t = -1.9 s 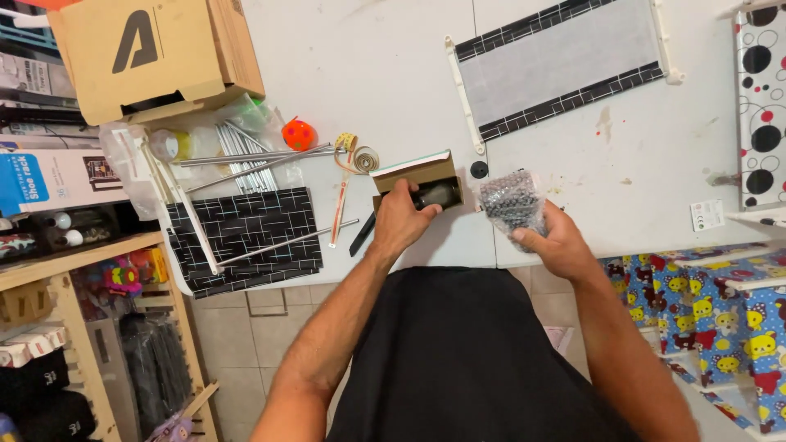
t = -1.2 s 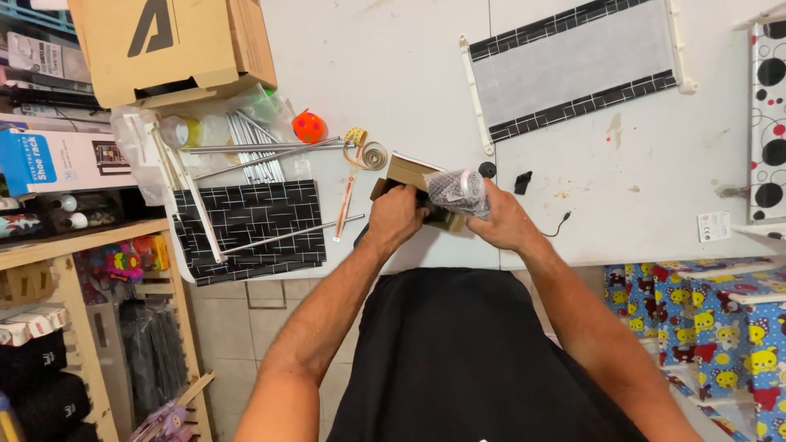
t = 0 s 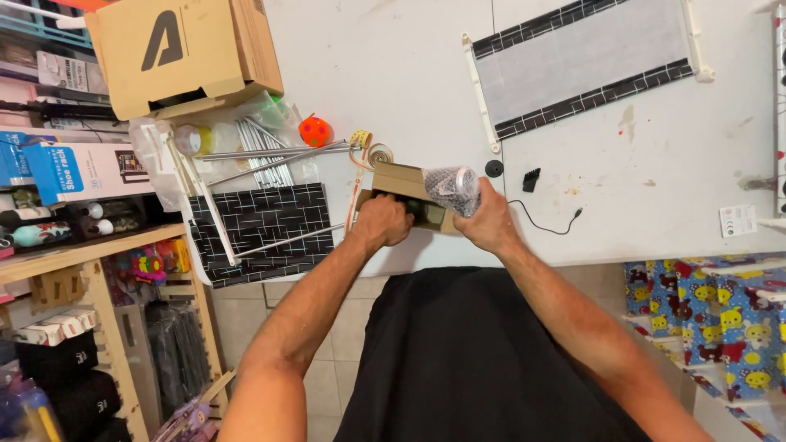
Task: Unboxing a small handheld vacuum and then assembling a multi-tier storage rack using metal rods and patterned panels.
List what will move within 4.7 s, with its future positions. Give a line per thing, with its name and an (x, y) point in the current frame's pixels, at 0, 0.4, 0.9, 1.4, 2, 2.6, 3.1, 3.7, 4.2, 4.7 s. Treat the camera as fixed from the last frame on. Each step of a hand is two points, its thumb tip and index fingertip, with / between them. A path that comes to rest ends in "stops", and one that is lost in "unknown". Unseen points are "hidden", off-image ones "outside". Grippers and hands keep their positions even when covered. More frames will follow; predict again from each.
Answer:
bubble-wrapped handheld vacuum: (452, 189) (446, 192) (449, 188) (447, 187) (446, 186) (456, 192) (430, 202) (467, 206) (337, 223) (352, 210)
dark translucent vacuum dust cup: (416, 211) (419, 212) (423, 214) (423, 215) (415, 211) (406, 207) (386, 207) stops
round black vacuum attachment: (494, 168) (494, 168) (494, 168) (494, 168) (494, 168) (494, 168) (494, 168) (494, 168) (494, 168) (437, 201)
left hand: (411, 217)/(396, 217) (444, 233)/(435, 233) (415, 247)/(401, 226) (424, 242)/(409, 229) (426, 248)/(425, 227) (422, 254)/(414, 220) (367, 214)/(357, 204) (398, 250)/(401, 239) (367, 239)/(361, 231) (378, 230)/(357, 206)
right hand: (456, 216)/(467, 196) (456, 217)/(463, 198) (463, 215)/(467, 193) (460, 215)/(467, 192) (460, 214)/(464, 191) (471, 211)/(474, 185) (426, 235)/(439, 210) (456, 237)/(473, 210) (495, 180)/(496, 170) (457, 204)/(450, 198)

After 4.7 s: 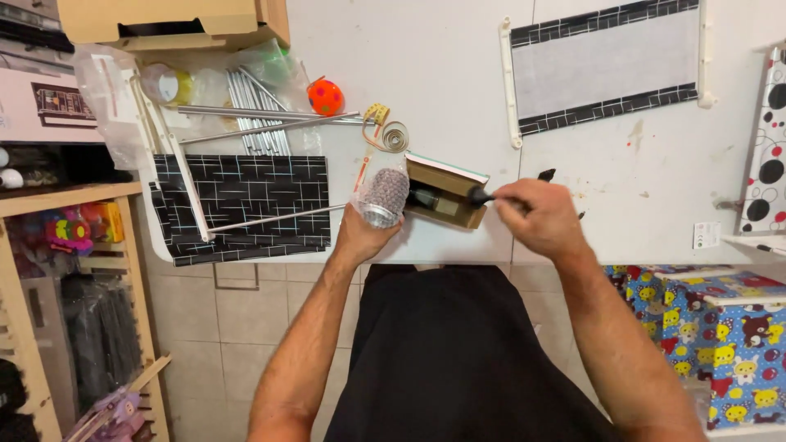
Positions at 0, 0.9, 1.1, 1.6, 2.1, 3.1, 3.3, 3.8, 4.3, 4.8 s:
small teal and white vacuum box: (443, 192) (443, 192) (443, 192) (438, 190) (448, 197) (441, 179) (445, 175) (438, 190) stops
bubble-wrapped handheld vacuum: (382, 198) (363, 196) (361, 193) (371, 191) (399, 184) (417, 196) (417, 192) (420, 200) (414, 202) (443, 197)
round black vacuum attachment: (479, 196) (447, 200) (447, 200) hidden hidden hidden hidden hidden hidden hidden
small black brush nozzle: (547, 176) (545, 178) (549, 179) (450, 212) hidden hidden hidden hidden hidden hidden
left hand: (414, 223)/(383, 193) (396, 216)/(394, 193) (389, 211)/(390, 191) (397, 211)/(396, 190) (433, 209)/(430, 193) (404, 212)/(397, 185) (416, 210)/(409, 179) (402, 203)/(390, 172) (394, 207)/(397, 191) (374, 228)/(373, 216)
right hand: (502, 202)/(495, 196) (536, 179)/(567, 168) (540, 191)/(555, 177) (458, 227)/(450, 204) (549, 166)/(553, 148) (448, 209)/(446, 202) (448, 204)/(443, 198) (442, 213)/(435, 201) (421, 247)/(408, 206) (448, 234)/(444, 195)

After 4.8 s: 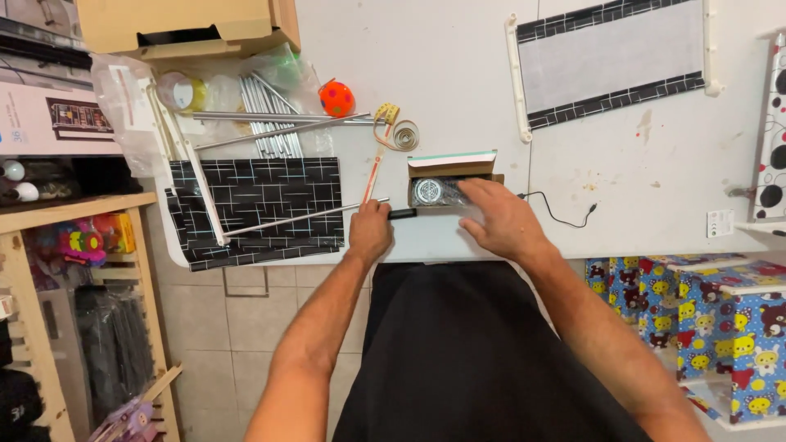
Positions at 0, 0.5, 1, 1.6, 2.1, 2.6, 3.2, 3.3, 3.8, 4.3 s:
long black crevice nozzle: (400, 214) (447, 215) (473, 179) (462, 177) (462, 177) (462, 177) (462, 177) (462, 177) (462, 177) hidden
black USB cable: (556, 220) (556, 220) (556, 220) (570, 208) (569, 207) (586, 202) (578, 219) (564, 227) (495, 236) hidden
left hand: (387, 224)/(386, 212) (430, 226)/(425, 221) (461, 186)/(456, 192) (444, 218)/(449, 204) (524, 243)/(525, 233) (531, 206)/(528, 206) (529, 229)/(536, 229) (524, 235)/(531, 231) (483, 226)/(485, 233) (477, 196)/(474, 189)
right hand: (465, 223)/(460, 184) (508, 210)/(514, 189) (492, 223)/(494, 200) (579, 199)/(585, 187) (553, 219)/(554, 220) (562, 229)/(559, 233) (532, 242)/(539, 224) (529, 245)/(533, 233) (490, 243)/(492, 235) (492, 208)/(500, 196)

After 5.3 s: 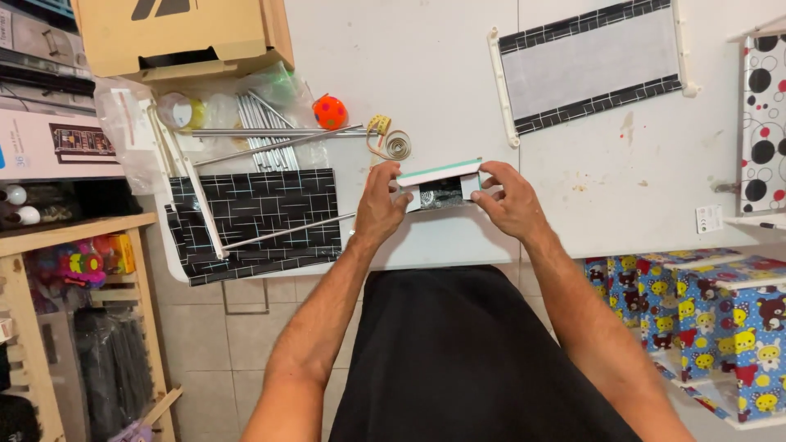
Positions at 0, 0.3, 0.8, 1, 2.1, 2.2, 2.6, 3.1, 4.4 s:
small teal and white vacuum box: (440, 185) (442, 190) (445, 189) (445, 189) (444, 192) (444, 193) (445, 193) (445, 192) (435, 262)
left hand: (409, 196)/(400, 175) (399, 196)/(411, 193) (421, 212)/(424, 185) (420, 213)/(426, 186) (419, 216)/(428, 187) (420, 216)/(428, 187) (418, 218)/(428, 188) (417, 217)/(428, 186) (403, 224)/(412, 217)
right hand: (474, 195)/(482, 167) (477, 198)/(472, 180) (475, 207)/(472, 183) (476, 203)/(471, 180) (477, 206)/(476, 177) (477, 208)/(474, 177) (476, 208)/(469, 176) (472, 205)/(467, 175) (463, 224)/(454, 215)

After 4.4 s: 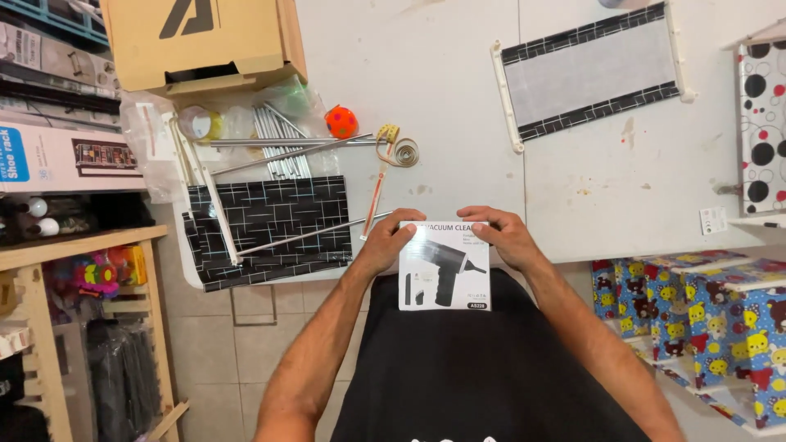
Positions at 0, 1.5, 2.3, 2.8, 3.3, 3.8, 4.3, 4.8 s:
small teal and white vacuum box: (445, 265) outside outside outside outside outside hidden hidden
left hand: (414, 227)/(423, 220) outside outside outside outside outside outside outside
right hand: (472, 226)/(463, 218) outside outside outside outside outside outside outside

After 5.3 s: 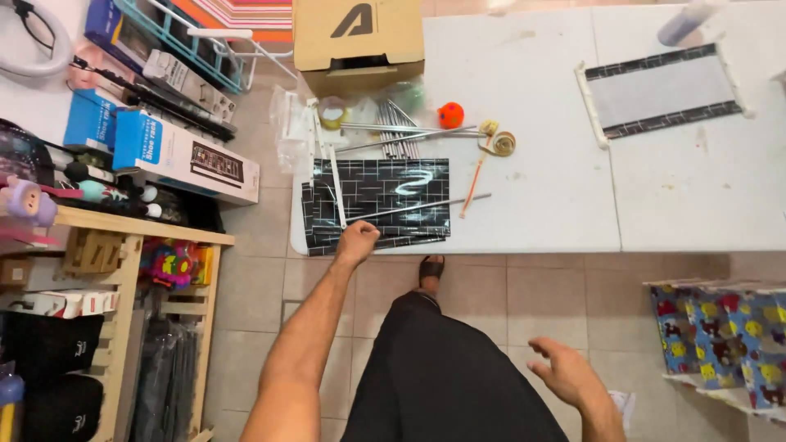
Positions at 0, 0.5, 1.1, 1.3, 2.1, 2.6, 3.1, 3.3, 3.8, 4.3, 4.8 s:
white bracket with two metal rods: (338, 190) (338, 180) (340, 209) (358, 186) (352, 105) (344, 104) (319, 66) (319, 69) (332, 74) (345, 85) (334, 58)
left hand: (375, 233)/(378, 233) (347, 214)/(347, 212) (356, 239)/(355, 239) (366, 227)/(365, 227) (346, 139)/(353, 158) (322, 132)/(327, 150) (309, 108)/(318, 131) (310, 111)/(319, 137) (317, 110)/(324, 136) (324, 117)/(331, 138) (323, 91)/(334, 117)
right hand: (530, 363)/(530, 345) (588, 290)/(590, 280) (534, 182)/(524, 169) (513, 208)/(510, 201) (477, 191)/(504, 209) (458, 216)/(486, 239) (466, 179)/(495, 190) (470, 174)/(497, 183) (466, 193)/(496, 214) (466, 219)/(492, 243) (478, 171)/(505, 185)

